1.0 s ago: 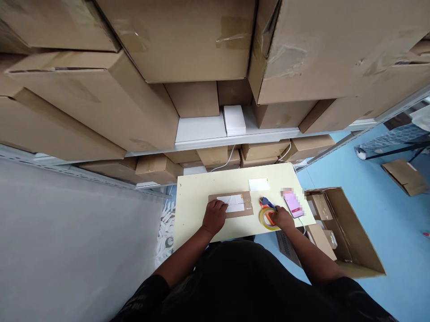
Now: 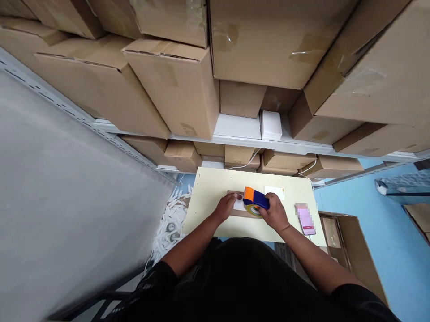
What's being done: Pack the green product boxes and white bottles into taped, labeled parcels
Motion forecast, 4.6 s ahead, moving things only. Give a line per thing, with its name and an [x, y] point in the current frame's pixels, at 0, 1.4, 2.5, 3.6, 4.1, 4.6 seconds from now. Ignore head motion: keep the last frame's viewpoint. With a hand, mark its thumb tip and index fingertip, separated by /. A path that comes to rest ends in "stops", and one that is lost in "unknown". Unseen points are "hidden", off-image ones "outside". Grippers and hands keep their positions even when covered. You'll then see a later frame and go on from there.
blue and orange tape dispenser: [255, 201] [240, 202] [263, 202] [278, 216] [283, 216] [277, 215]
left hand: [236, 195]/[242, 198] [218, 198]/[220, 198] [234, 217]/[237, 191] [229, 195]/[226, 188] [226, 211]/[224, 199] [216, 215]/[219, 204]
right hand: [262, 207]/[262, 197] [252, 211]/[244, 196] [276, 213]/[263, 199] [283, 219]/[284, 214] [261, 212]/[262, 204] [276, 222]/[279, 216]

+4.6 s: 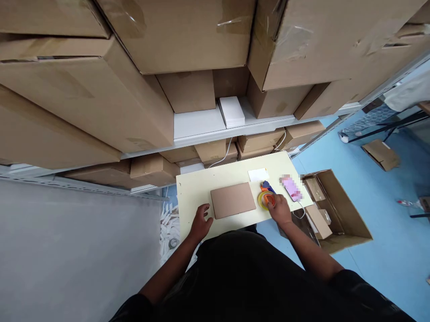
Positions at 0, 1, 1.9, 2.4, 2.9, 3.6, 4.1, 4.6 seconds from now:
blue and orange tape dispenser: [267, 196] [279, 203] [264, 232] [256, 235] [252, 218] [247, 241] [254, 208] [255, 218]
left hand: [210, 218]/[209, 206] [273, 194]/[272, 200] [254, 196]/[255, 194] [246, 192]/[251, 183] [226, 229]/[230, 204] [244, 219]/[231, 199] [233, 219]/[229, 195] [241, 228]/[237, 207]
right hand: [268, 202]/[269, 196] [284, 208]/[281, 194] [268, 234]/[269, 222] [260, 236]/[257, 225] [255, 220]/[252, 211] [252, 245]/[249, 229] [258, 210]/[253, 200] [257, 220]/[254, 211]

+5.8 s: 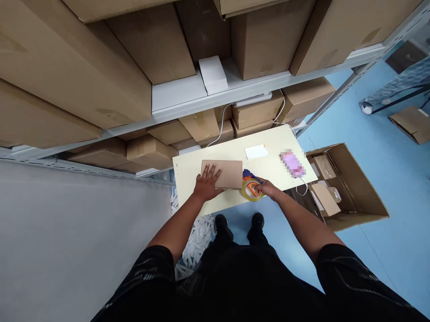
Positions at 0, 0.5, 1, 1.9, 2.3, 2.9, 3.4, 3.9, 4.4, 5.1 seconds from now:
small brown cardboard parcel: [222, 174] [223, 175] [223, 174] [225, 176] [227, 176] [224, 177] [229, 173] [232, 177] stops
blue and orange tape dispenser: [251, 185] [241, 204] [263, 203] [270, 180] stops
left hand: [224, 189]/[221, 169] [227, 187]/[221, 169] [224, 185]/[218, 171] [212, 185]/[210, 184] [227, 161]/[230, 159] [212, 181]/[212, 181] [228, 152]/[227, 150] [256, 158]/[258, 152] [254, 157]/[258, 155] [256, 143]/[257, 145]
right hand: [256, 190]/[252, 181] [244, 206]/[241, 193] [268, 203]/[268, 195] [241, 180]/[241, 181] [253, 182]/[253, 180] [247, 178]/[243, 167] [256, 164]/[255, 163] [282, 167]/[279, 168] [281, 163]/[278, 165] [276, 156]/[274, 156]

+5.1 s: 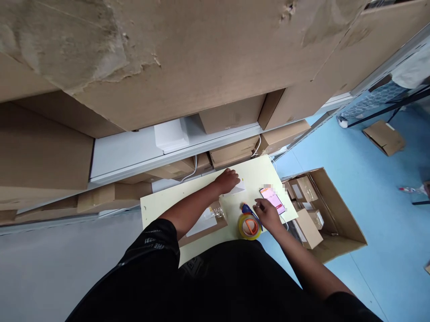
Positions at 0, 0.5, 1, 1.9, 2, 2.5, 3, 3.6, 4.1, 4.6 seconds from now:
white adhesive label: [239, 187] [249, 183] [256, 188] [221, 206] [213, 212] [185, 235] [174, 292] [188, 292] [186, 253] [184, 242]
left hand: [234, 184]/[236, 185] [242, 186]/[242, 179] [240, 190]/[243, 182] [189, 217]/[198, 218] [180, 235]/[184, 233] [143, 312]/[157, 297] outside outside [136, 306]/[146, 302] [152, 271]/[157, 271]
right hand: [254, 205]/[253, 200] [254, 175]/[254, 178] unknown

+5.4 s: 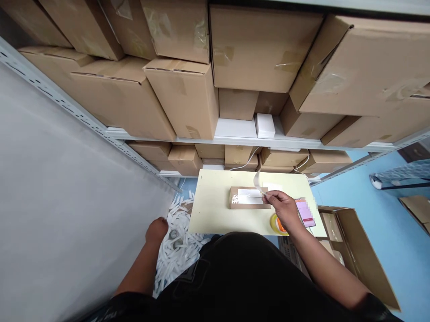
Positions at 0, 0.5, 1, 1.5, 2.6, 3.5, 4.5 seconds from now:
small brown cardboard parcel: [249, 198] [249, 198] [249, 198] [249, 198] [246, 196] [325, 203] [417, 245]
white adhesive label: [259, 183] [257, 205] [248, 194] [248, 194] [246, 195] [325, 203] hidden
left hand: [169, 221]/[167, 223] [248, 199]/[242, 203] [241, 190]/[237, 191] [240, 197]/[240, 187] [228, 193]/[228, 188] [307, 187]/[305, 183] [391, 215]/[380, 215]
right hand: [267, 195]/[266, 195] [273, 199]/[270, 198] [259, 191]/[255, 190] [256, 197]/[255, 188] [264, 205]/[264, 199] [350, 226]/[343, 219] [410, 287]/[397, 282]

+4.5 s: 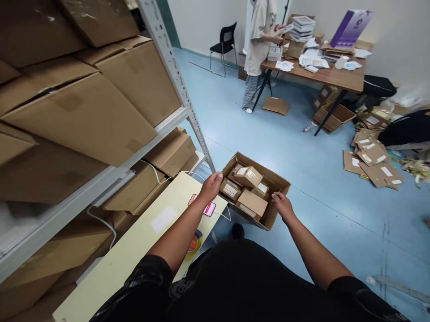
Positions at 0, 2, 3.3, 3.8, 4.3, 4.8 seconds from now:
left hand: [221, 174]/[224, 173] outside unknown
right hand: [273, 194]/[272, 192] [194, 257]/[197, 256] outside outside unknown

